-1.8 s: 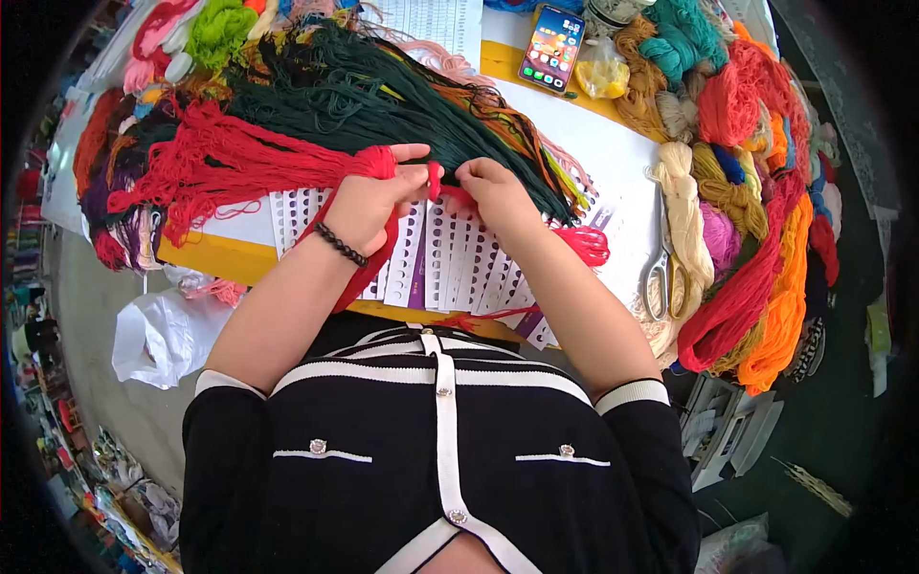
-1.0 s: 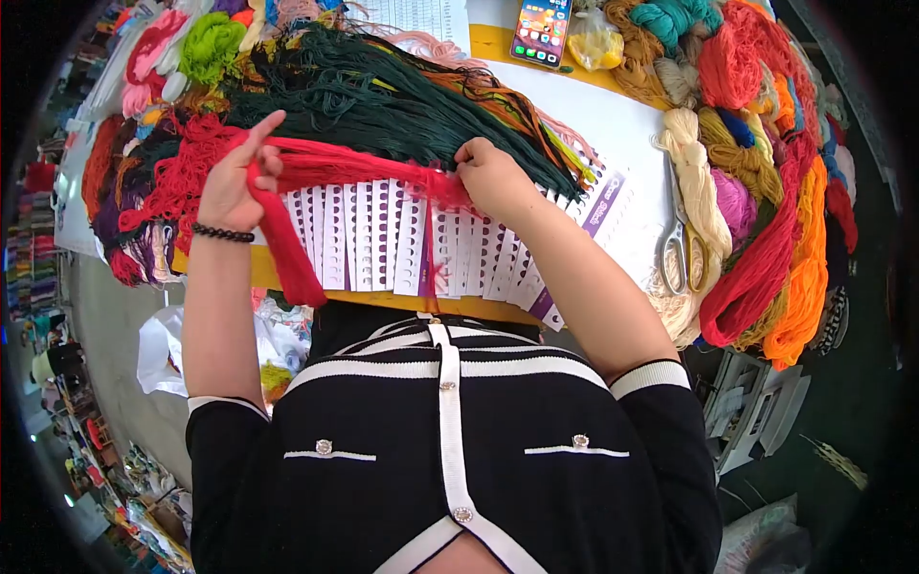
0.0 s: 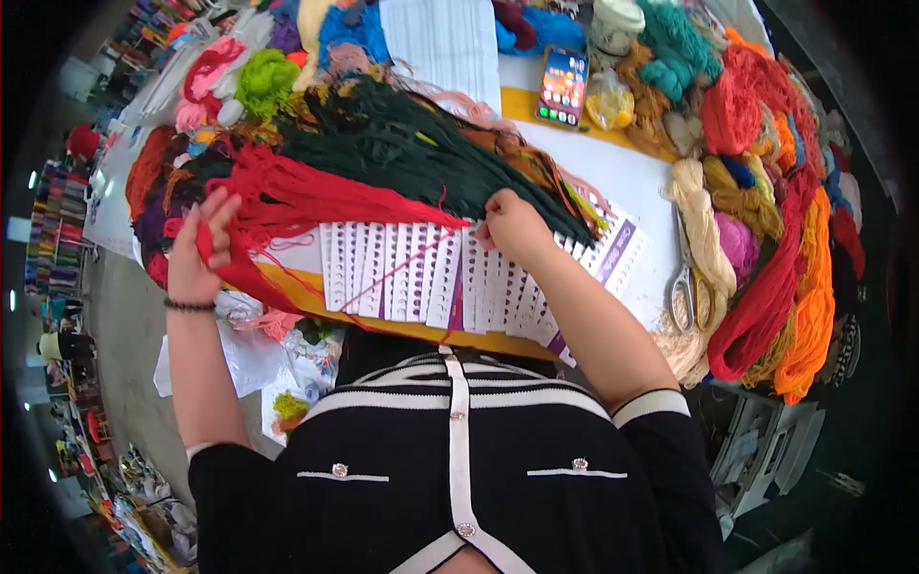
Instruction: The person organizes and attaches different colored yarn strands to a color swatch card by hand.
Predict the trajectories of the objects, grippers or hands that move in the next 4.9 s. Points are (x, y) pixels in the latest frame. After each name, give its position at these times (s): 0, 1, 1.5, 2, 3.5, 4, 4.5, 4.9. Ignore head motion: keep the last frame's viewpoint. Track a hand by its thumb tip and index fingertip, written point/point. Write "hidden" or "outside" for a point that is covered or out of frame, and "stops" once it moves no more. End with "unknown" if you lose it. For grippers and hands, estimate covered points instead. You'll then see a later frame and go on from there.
red yarn skein: (215, 255) (248, 358) (245, 341) (246, 333) (254, 319) (257, 323) (261, 323) (253, 324)
left hand: (199, 209)/(222, 192) (227, 332)/(240, 324) (261, 352)/(258, 314) (251, 333)/(267, 320) (276, 327)/(279, 293) (277, 325)/(285, 298) (284, 326)/(289, 296) (271, 319)/(273, 298)
right hand: (494, 216)/(491, 216) (381, 283)/(381, 266) (263, 328)/(274, 330) (271, 332)/(268, 331) (278, 303)/(277, 309) (281, 311)/(279, 311) (282, 316)/(283, 318) (287, 310)/(285, 310)

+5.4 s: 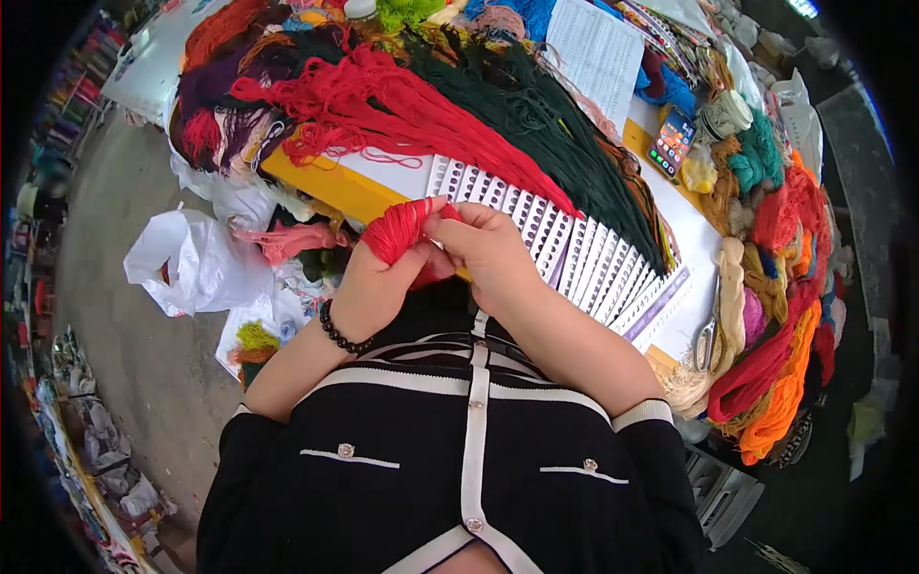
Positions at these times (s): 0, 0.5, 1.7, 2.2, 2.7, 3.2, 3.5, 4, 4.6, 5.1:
red yarn skein: (395, 230) (385, 222) (390, 230) (389, 253) (279, 265) (319, 256) (559, 260) (504, 212) (548, 236) (552, 191)
small bunch of red yarn strands: hidden hidden (454, 221) (468, 216) (688, 281) (687, 288) (690, 289) (709, 322) (691, 302) (691, 299)
left hand: (424, 246)/(439, 201) (411, 217)/(436, 220) (420, 231)/(442, 221) (376, 214)/(399, 217) (155, 222)/(160, 210) (377, 239)/(403, 225) (585, 278)/(586, 301) (538, 230)/(561, 219) (591, 208)/(586, 216) (595, 224)/(591, 214)
right hand: (432, 230)/(428, 236) (439, 229)/(429, 228) (440, 235)/(433, 238) (483, 201)/(476, 205) (800, 274)/(796, 280) (621, 294)/(616, 278) (613, 305)/(613, 292) (812, 292)/(804, 289) (602, 231)/(600, 243) (608, 221)/(604, 240)

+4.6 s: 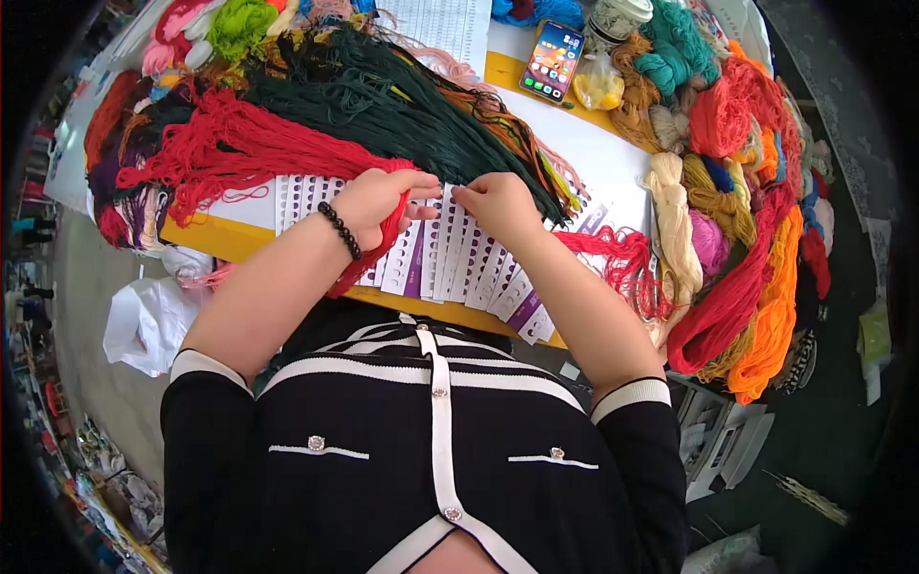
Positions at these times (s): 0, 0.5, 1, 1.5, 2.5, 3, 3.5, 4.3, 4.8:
red yarn skein: (388, 222) (389, 171) (392, 160) (401, 158) (392, 167) (378, 154) (223, 166) (327, 235) (291, 241)
small bunch of red yarn strands: (603, 247) (602, 243) (595, 237) (591, 248) (589, 250) (461, 198) (344, 149) hidden hidden
left hand: (427, 176)/(434, 184) (450, 188)/(446, 178) (428, 187)/(424, 171) (436, 168)/(430, 158) (417, 165)/(424, 150) (398, 147)/(409, 151) (201, 86)/(220, 73) (363, 262)/(384, 202) (327, 258)/(355, 216)
right hand: (460, 194)/(469, 206) (468, 179)/(472, 201) (469, 179)/(471, 193) (476, 186)/(474, 191) (477, 187)/(474, 188) (477, 187)/(476, 187) (480, 189)/(479, 187) (362, 237)/(355, 242) (352, 248)/(344, 247)

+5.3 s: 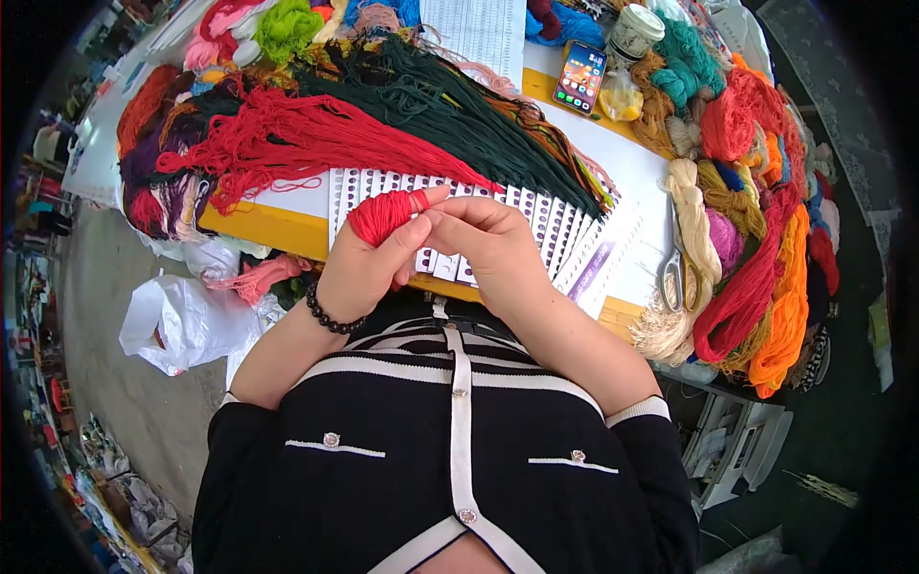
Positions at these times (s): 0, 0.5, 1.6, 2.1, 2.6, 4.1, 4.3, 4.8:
red yarn skein: (382, 215) (390, 213) (386, 216) (389, 215) (386, 216) (385, 215) (386, 219) (271, 252)
small bunch of red yarn strands: hidden (450, 207) (450, 210) (444, 207) (451, 208) (453, 208) (453, 209) (573, 200)
left hand: (420, 223)/(439, 198) (422, 231)/(443, 188) (418, 219)/(439, 208) (417, 230)/(435, 188) (410, 236)/(432, 197) (409, 231)/(433, 202) (414, 235)/(436, 204) (162, 237)/(165, 220)
right hand: (436, 219)/(423, 217) (432, 217)/(424, 217) (430, 232)/(420, 228) (428, 223)/(422, 228) (429, 222)/(425, 225) (434, 225)/(424, 216) (431, 226)/(425, 219) (726, 186)/(713, 172)

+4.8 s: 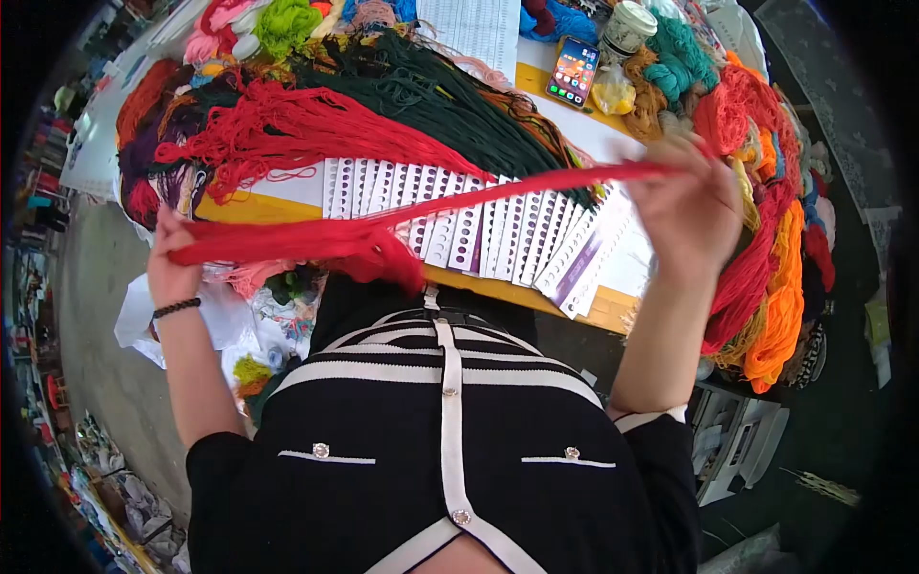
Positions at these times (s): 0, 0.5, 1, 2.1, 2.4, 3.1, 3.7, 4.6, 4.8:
red yarn skein: (266, 241) (233, 287) (450, 225) (458, 152) (465, 149) (474, 156) (293, 169) (412, 184) (411, 187)
small bunch of red yarn strands: (560, 179) (696, 269) (626, 227) (622, 223) (623, 223) (608, 221) (403, 146) hidden hidden
left hand: (159, 224)/(162, 208) (159, 229)/(165, 220) (494, 164)/(497, 175) (484, 172)/(480, 164) (495, 168)/(492, 160) (506, 166)/(516, 154) (251, 65)/(266, 51) (436, 207)/(464, 176) (439, 206)/(463, 175)
right hand: (713, 165)/(698, 150) (795, 214)/(791, 209) (515, 185)/(514, 197) (522, 181)/(520, 186) (524, 182)/(521, 186) (528, 179)/(523, 180) (532, 186)/(524, 180) (460, 191)/(446, 187) (449, 202)/(436, 198)

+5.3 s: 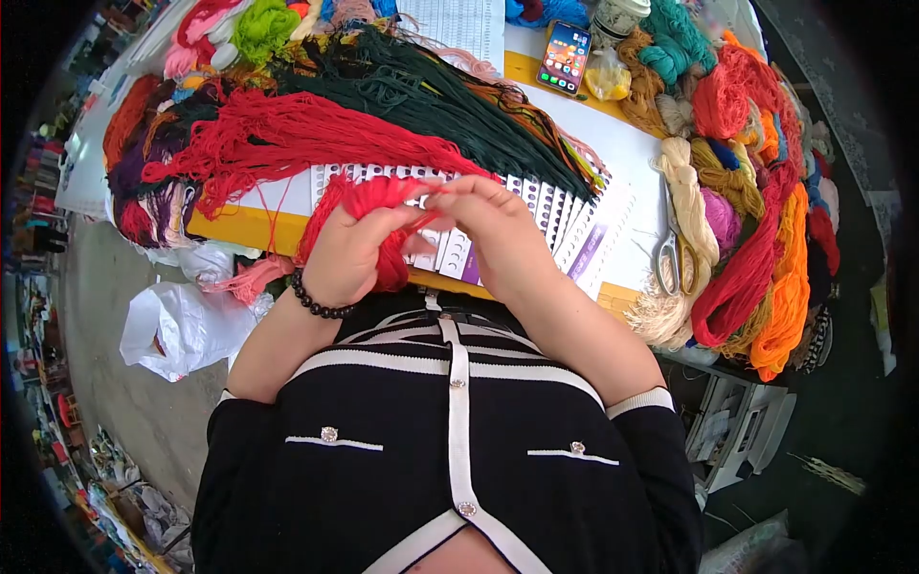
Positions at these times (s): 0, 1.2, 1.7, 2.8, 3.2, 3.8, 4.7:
red yarn skein: (381, 198) (375, 204) (373, 197) (359, 198) (386, 207) (379, 210) (366, 213)
left hand: (404, 204)/(429, 179) (410, 200)/(433, 194) (407, 213)/(431, 174) (380, 201)/(414, 173) (420, 226)/(440, 178) (412, 228)/(435, 184) (395, 225)/(426, 189)
right hand: (446, 198)/(440, 197) (432, 211)/(427, 207) (445, 198)/(439, 200) (478, 180)/(474, 180) (420, 210)/(419, 220) (427, 209)/(416, 211) (430, 218)/(420, 205)

